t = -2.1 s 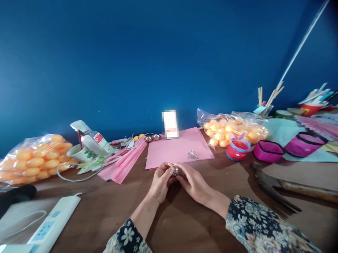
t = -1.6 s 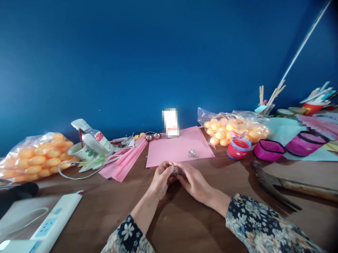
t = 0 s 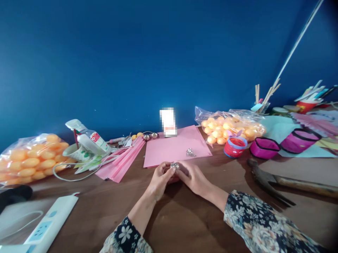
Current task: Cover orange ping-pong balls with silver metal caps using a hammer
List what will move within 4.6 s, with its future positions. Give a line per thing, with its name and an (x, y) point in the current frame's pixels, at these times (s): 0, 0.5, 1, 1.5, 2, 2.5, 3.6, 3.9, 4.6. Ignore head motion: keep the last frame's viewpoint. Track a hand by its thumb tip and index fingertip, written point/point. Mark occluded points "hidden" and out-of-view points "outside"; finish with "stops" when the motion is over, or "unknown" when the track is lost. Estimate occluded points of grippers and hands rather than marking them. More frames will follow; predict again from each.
left hand: (175, 167)/(175, 166) (175, 166)/(176, 167) (175, 167)/(175, 166) (174, 167)/(175, 162) (174, 168)/(175, 162) (175, 168)/(173, 161) stops
right hand: (178, 171)/(174, 166) (177, 172)/(174, 168) (179, 168)/(174, 161) (180, 168)/(174, 158) (181, 168)/(174, 158) (186, 160)/(181, 154) (199, 153)/(197, 155) (200, 152)/(198, 154) (185, 159)/(183, 163)

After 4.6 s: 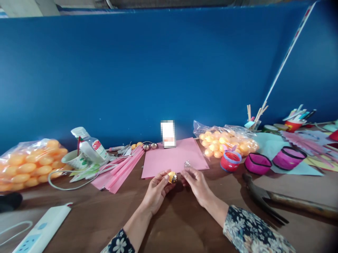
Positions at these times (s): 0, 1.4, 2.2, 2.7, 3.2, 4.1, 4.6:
right hand: (183, 171)/(181, 175) (179, 177)/(181, 177) (178, 176)/(179, 179) (179, 177)/(179, 179) (178, 177)/(179, 181) stops

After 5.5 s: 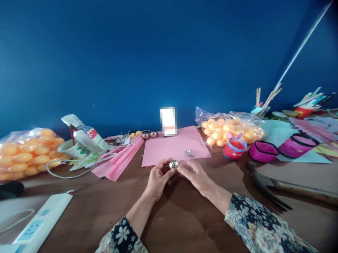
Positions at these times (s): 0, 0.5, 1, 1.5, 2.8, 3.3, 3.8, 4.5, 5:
right hand: (178, 167)/(178, 170) (178, 168)/(178, 170) (178, 167)/(179, 163) (183, 166)/(176, 163) (179, 167)/(175, 161) (181, 167)/(177, 159) (183, 168)/(177, 164) (197, 155)/(195, 155) (195, 157)/(194, 156)

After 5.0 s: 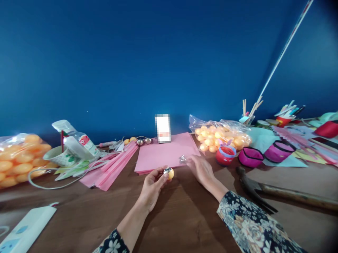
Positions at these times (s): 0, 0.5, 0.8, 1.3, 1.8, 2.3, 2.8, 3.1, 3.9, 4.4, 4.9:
right hand: (189, 163)/(188, 162) (191, 162)/(189, 164) (190, 160)/(189, 161) (175, 170)/(175, 172) (177, 170)/(177, 172) (177, 171)/(177, 172) (177, 171)/(177, 172) (176, 171)/(175, 173) stops

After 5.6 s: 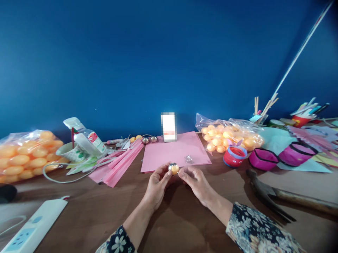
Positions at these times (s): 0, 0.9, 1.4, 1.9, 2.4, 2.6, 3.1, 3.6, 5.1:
right hand: (180, 172)/(181, 177) (181, 171)/(180, 175) (181, 171)/(179, 174) (181, 171)/(179, 175) (181, 171)/(179, 176) (181, 172)/(180, 176) (181, 171)/(181, 177) (179, 173)/(180, 178) (180, 172)/(179, 170)

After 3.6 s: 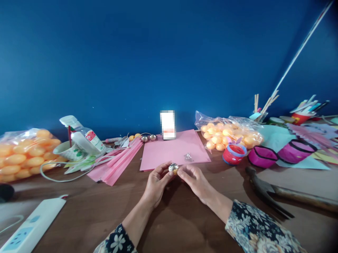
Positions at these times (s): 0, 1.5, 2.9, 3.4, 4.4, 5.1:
right hand: (179, 171)/(180, 176) (179, 170)/(179, 168) (176, 176)/(176, 168) (176, 176)/(175, 167) (180, 175)/(175, 170) (180, 175)/(175, 166)

